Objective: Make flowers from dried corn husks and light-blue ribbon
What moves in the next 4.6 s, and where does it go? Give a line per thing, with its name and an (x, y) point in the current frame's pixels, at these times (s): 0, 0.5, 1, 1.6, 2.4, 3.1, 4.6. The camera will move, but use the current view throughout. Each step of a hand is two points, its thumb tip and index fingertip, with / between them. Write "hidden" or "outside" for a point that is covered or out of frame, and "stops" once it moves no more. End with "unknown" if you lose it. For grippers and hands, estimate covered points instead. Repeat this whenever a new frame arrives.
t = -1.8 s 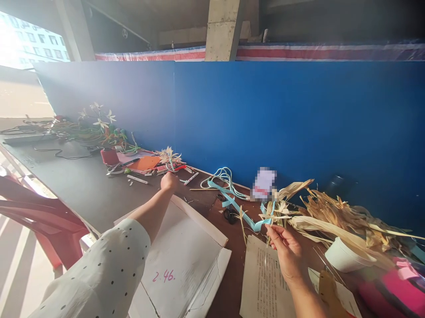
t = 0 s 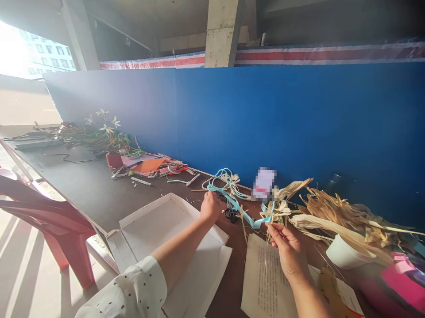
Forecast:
corn husk flower sprig on a dark stem: (230, 182) (211, 179) (216, 181) stops
light-blue ribbon: (241, 211) (241, 211) (241, 210) (237, 204) stops
small corn husk flower: (267, 211) (266, 212) (266, 211) (266, 211) (266, 210) (265, 211) (257, 212)
left hand: (217, 200)/(217, 195) (208, 196)/(205, 187) (213, 197)/(206, 188) (263, 217)/(260, 223) (263, 222)/(260, 227) (262, 223)/(259, 222) (251, 222)/(247, 217)

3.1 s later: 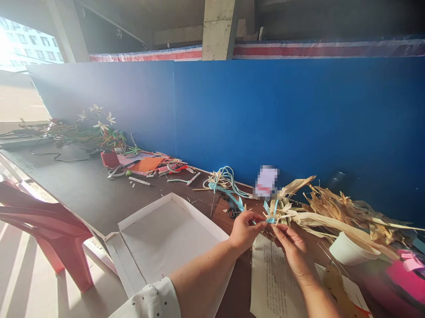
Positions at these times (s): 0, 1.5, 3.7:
small corn husk flower: (270, 210) (260, 211) (263, 213)
left hand: (268, 223)/(264, 222) (255, 221)/(251, 217) (264, 222)/(259, 226)

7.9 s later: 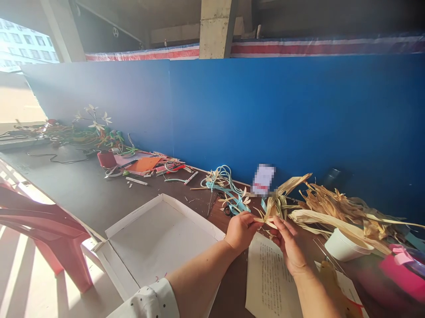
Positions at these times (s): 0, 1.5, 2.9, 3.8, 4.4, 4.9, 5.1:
small corn husk flower: (268, 219) (265, 219) (268, 227) (263, 216) (259, 213) stops

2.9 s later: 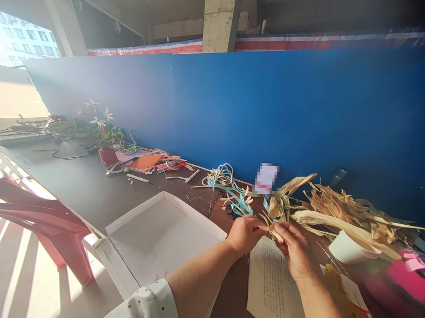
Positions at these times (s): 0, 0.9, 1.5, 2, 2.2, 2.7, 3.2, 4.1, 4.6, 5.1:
small corn husk flower: (271, 228) (267, 216) (262, 213) (260, 211) (262, 212) (266, 214) (266, 215) (271, 225) (273, 233) (273, 235)
left hand: (265, 230)/(270, 229) (268, 221)/(265, 225) (265, 218)/(261, 222) (265, 217)/(259, 221) (265, 219)/(260, 222) (268, 221)/(262, 224) (268, 221)/(262, 223) (267, 228)/(267, 231) (266, 235)/(271, 236) (266, 233)/(272, 236)
right hand: (273, 223)/(276, 227) (274, 223)/(270, 222) (263, 230)/(261, 229) (260, 230)/(260, 231) (260, 230)/(259, 230) (260, 228)/(259, 232) (261, 228)/(259, 231) (284, 222)/(275, 220) (274, 225)/(274, 226) (273, 227)/(271, 227)

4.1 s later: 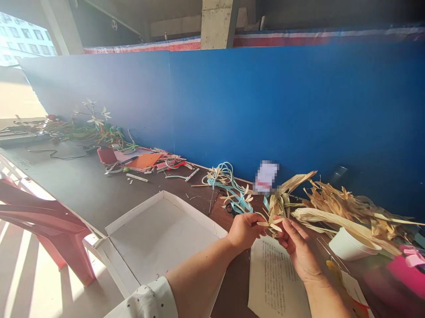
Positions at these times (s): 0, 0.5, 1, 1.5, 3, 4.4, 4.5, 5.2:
small corn husk flower: (272, 223) (273, 231) (274, 233) (272, 230) (270, 225) stops
right hand: (284, 220)/(276, 218) (275, 223)/(275, 223) (274, 225)/(272, 224) (277, 225)/(274, 224) (274, 227)/(273, 226) (272, 227)/(271, 227) (272, 227)/(270, 226) (272, 225)/(274, 230)

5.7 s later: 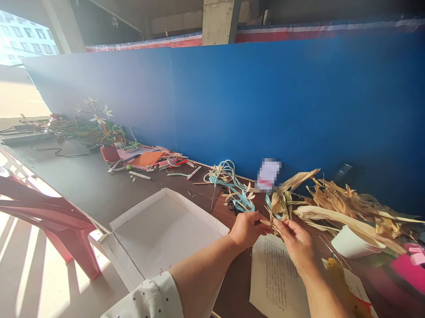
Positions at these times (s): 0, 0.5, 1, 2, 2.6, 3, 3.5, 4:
small corn husk flower: (272, 224) (272, 226) (271, 221) (269, 217) (269, 213) (263, 211) (269, 213) (269, 213)
left hand: (271, 227)/(271, 227) (271, 228)/(271, 229) (267, 223)/(268, 221) (270, 221)/(266, 222) (271, 219)/(265, 220) (265, 213)/(262, 217) (270, 219)/(267, 224) (269, 217)/(266, 221)
right hand: (273, 222)/(274, 228) (275, 223)/(275, 225) (277, 219)/(271, 223) (274, 224)/(272, 228) (282, 217)/(278, 222) (276, 218)/(274, 221) (278, 218)/(281, 208) (273, 220)/(274, 218)

